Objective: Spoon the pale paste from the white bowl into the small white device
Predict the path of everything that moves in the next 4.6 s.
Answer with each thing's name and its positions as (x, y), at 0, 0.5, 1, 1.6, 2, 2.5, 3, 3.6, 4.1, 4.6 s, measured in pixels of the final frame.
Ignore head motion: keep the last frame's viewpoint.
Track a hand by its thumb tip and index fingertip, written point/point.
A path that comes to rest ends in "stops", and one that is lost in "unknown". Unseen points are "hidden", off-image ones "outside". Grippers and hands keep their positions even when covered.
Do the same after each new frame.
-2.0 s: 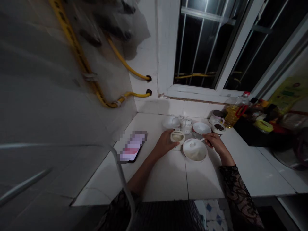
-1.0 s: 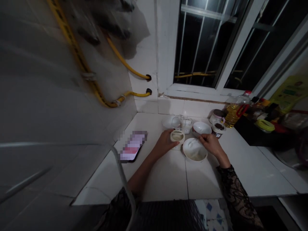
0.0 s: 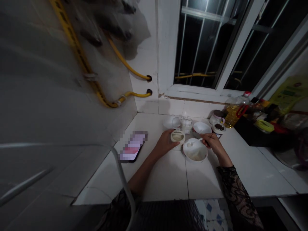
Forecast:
small white plastic spoon: (196, 142) (196, 141) (196, 141) (197, 139) (188, 134) (199, 138) (194, 147) (196, 142) (196, 143) (196, 137)
right hand: (199, 135)/(204, 143) (199, 134)/(204, 142) (200, 134)/(204, 142) (200, 133)/(204, 141) (194, 130)/(196, 139) (202, 134)/(209, 142) (195, 139)/(202, 148) (197, 135)/(203, 144) (199, 135)/(203, 143) (200, 130)/(204, 139)

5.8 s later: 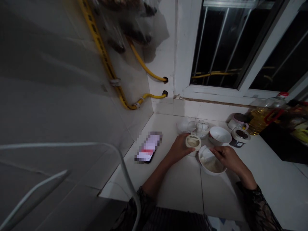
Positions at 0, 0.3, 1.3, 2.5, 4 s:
small white plastic spoon: (208, 152) (208, 156) (212, 153) (213, 150) (216, 146)
left hand: (195, 149)/(190, 135) (195, 150)/(190, 135) (196, 151)/(190, 134) (194, 148)/(185, 131) (195, 153)/(189, 135)
right hand: (210, 149)/(217, 158) (210, 150)/(220, 159) (212, 146)/(223, 156) (216, 141)/(223, 153) (220, 141)/(223, 151)

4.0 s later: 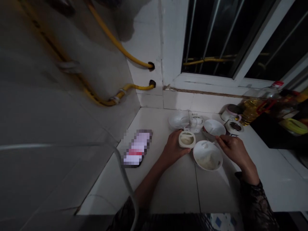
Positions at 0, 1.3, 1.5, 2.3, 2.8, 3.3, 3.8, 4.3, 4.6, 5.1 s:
small white plastic spoon: (212, 142) (210, 150) (210, 149) (206, 135) (211, 143) (207, 151) (211, 146) (204, 136) (206, 138) (211, 150)
right hand: (216, 138)/(219, 146) (211, 140)/(220, 150) (211, 139)/(219, 149) (216, 132)/(216, 145) (215, 138)/(220, 149) (209, 143)/(220, 153) (215, 137)/(221, 148) (213, 134)/(212, 145) (213, 136)/(213, 145) (215, 144)/(221, 153)

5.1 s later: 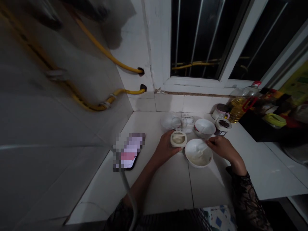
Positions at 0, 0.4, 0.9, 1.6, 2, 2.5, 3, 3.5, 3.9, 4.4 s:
small white plastic spoon: (202, 148) (195, 150) (199, 147) (200, 146) (199, 145) (197, 136) (196, 136) (194, 149) (199, 147) (198, 145)
right hand: (205, 141)/(211, 149) (196, 144)/(206, 150) (201, 139)/(211, 148) (200, 138)/(209, 147) (201, 137)/(210, 146) (205, 129)/(207, 141) (204, 132)/(206, 143) (196, 142)/(203, 151) (200, 139)/(210, 147) (201, 137)/(210, 147)

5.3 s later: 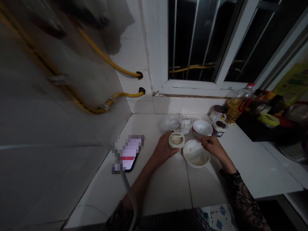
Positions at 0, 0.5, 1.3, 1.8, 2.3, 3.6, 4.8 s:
small white plastic spoon: (196, 146) (193, 135) (191, 144) (191, 151) (198, 145) (193, 133) (196, 148)
right hand: (197, 137)/(205, 147) (201, 129)/(203, 141) (194, 141)/(198, 148) (193, 144)/(202, 152) (200, 136)/(209, 146) (200, 128)/(202, 140) (198, 140)/(208, 148)

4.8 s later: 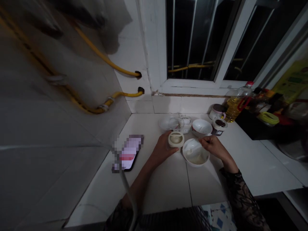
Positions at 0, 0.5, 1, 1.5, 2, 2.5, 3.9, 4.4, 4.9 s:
small white plastic spoon: (195, 147) (198, 143) (197, 140) (185, 139) (198, 132) (200, 133) (193, 148) (197, 144) (198, 141)
left hand: (177, 148)/(172, 132) (177, 148)/(172, 132) (178, 148)/(172, 132) (178, 148)/(172, 132) (184, 143)/(165, 125) (178, 135)/(167, 126) (177, 146)/(169, 132) (178, 149)/(171, 132) (178, 148)/(171, 132)
right hand: (197, 139)/(208, 147) (200, 135)/(206, 145) (202, 132)/(206, 143) (191, 138)/(193, 145) (208, 130)/(208, 142) (211, 130)/(210, 142) (194, 143)/(204, 151) (200, 136)/(207, 146) (201, 133)/(207, 143)

